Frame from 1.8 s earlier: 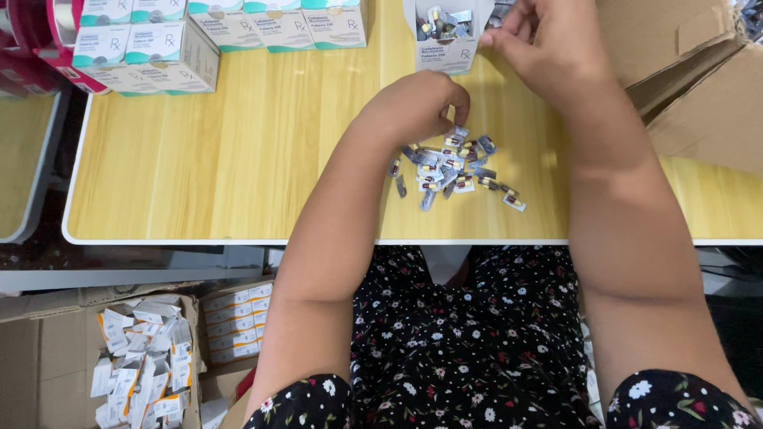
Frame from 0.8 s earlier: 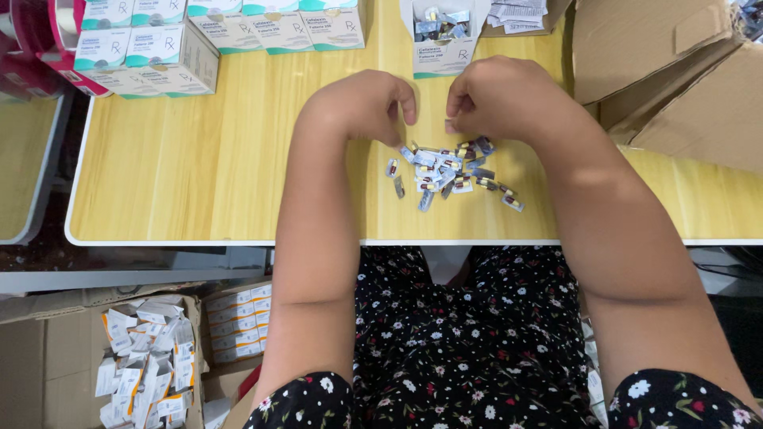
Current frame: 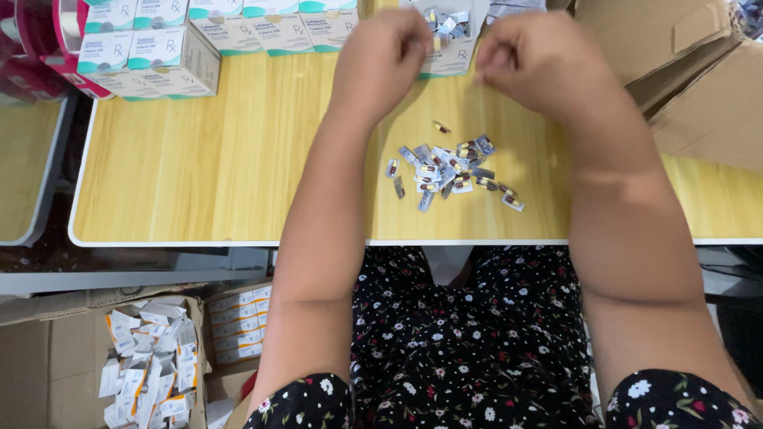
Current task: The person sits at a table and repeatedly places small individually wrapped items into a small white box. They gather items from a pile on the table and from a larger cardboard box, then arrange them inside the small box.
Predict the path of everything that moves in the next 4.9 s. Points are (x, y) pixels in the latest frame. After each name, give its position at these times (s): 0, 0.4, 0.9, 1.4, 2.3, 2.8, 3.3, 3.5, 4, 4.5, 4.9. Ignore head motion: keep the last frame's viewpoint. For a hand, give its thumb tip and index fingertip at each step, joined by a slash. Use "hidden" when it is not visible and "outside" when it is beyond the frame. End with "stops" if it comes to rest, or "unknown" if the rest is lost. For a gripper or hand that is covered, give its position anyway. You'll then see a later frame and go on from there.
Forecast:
pile of capsule blister packets: (451, 168) (451, 168) (451, 168) (450, 156) (454, 167) (437, 140) (437, 140) (425, 150) (442, 115) (445, 139) (445, 139)
silver capsule blister packet: hidden hidden hidden hidden hidden hidden hidden hidden hidden (425, 95) (430, 19)
left hand: (423, 42)/(423, 39) (425, 25)/(428, 3) (439, 149)/(435, 116) (504, 216)/(507, 209) (419, 211)/(442, 132) (409, 153)/(414, 109) (375, 147)/(375, 114) (386, 176)/(390, 128) (425, 129)/(427, 106) (419, 99)/(421, 89) (431, 29)/(429, 6)
right hand: (480, 79)/(487, 61) (506, 163)/(496, 130) (492, 146)/(483, 113) (501, 119)/(486, 108) (487, 171)/(489, 146) (455, 199)/(449, 189) (422, 191)/(393, 159) (451, 180)/(446, 179) (445, 157)/(443, 158) (458, 96)/(452, 76) (457, 119)/(452, 109)

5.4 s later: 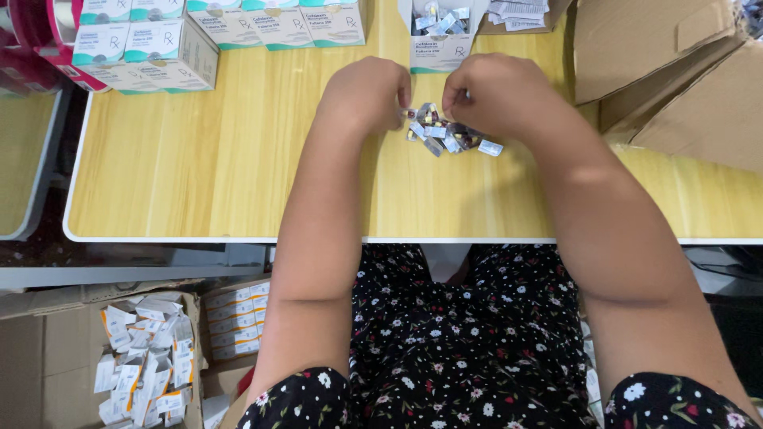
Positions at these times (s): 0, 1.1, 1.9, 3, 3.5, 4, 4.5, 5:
silver capsule blister packet: hidden hidden hidden (411, 136) (411, 136) (417, 129) (437, 46) (488, 5)
left hand: (391, 122)/(399, 104) (436, 76)/(429, 64) (429, 120)/(427, 102) (428, 15)/outside (401, 151)/(403, 112) (409, 139)/(408, 119) (446, 54)/(425, 45) (419, 144)/(408, 122)
right hand: (457, 110)/(451, 107) (472, 106)/(476, 87) (464, 92)/(464, 74) (456, 116)/(453, 99) (433, 119)/(429, 111) (463, 23)/(476, 7) (440, 72)/(437, 43) (482, 13)/outside

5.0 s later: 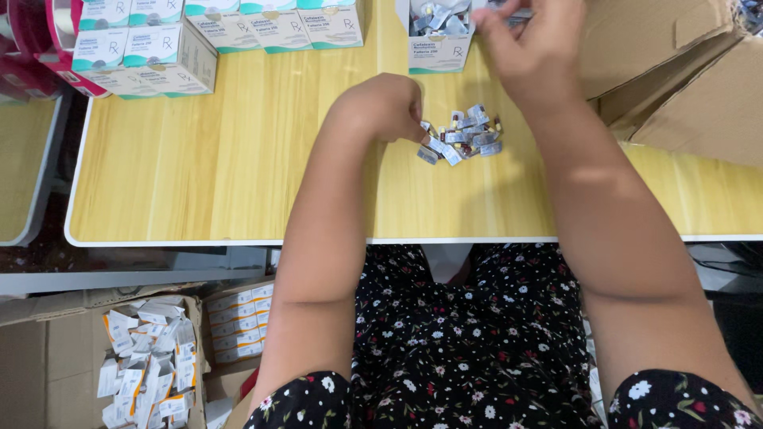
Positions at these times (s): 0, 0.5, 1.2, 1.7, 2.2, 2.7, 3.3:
silver capsule blister packet: (426, 127) (421, 25) hidden hidden hidden hidden hidden
silver capsule blister packet: hidden (456, 118) (444, 98) (458, 23) hidden hidden hidden
silver capsule blister packet: hidden (431, 127) (426, 128) (421, 123) (415, 11) hidden hidden
left hand: (419, 144)/(408, 123) (433, 37)/(426, 27) (414, 131)/(417, 122) (410, 124)/(408, 117) (426, 19)/(416, 1) (417, 131)/(425, 111) (440, 39)/(445, 21)
right hand: (481, 12)/outside (467, 127)/(462, 113) (448, 101)/(455, 90) (456, 34)/(469, 24) (464, 126)/(460, 107) (464, 35)/(485, 22) (485, 127)/(474, 114)

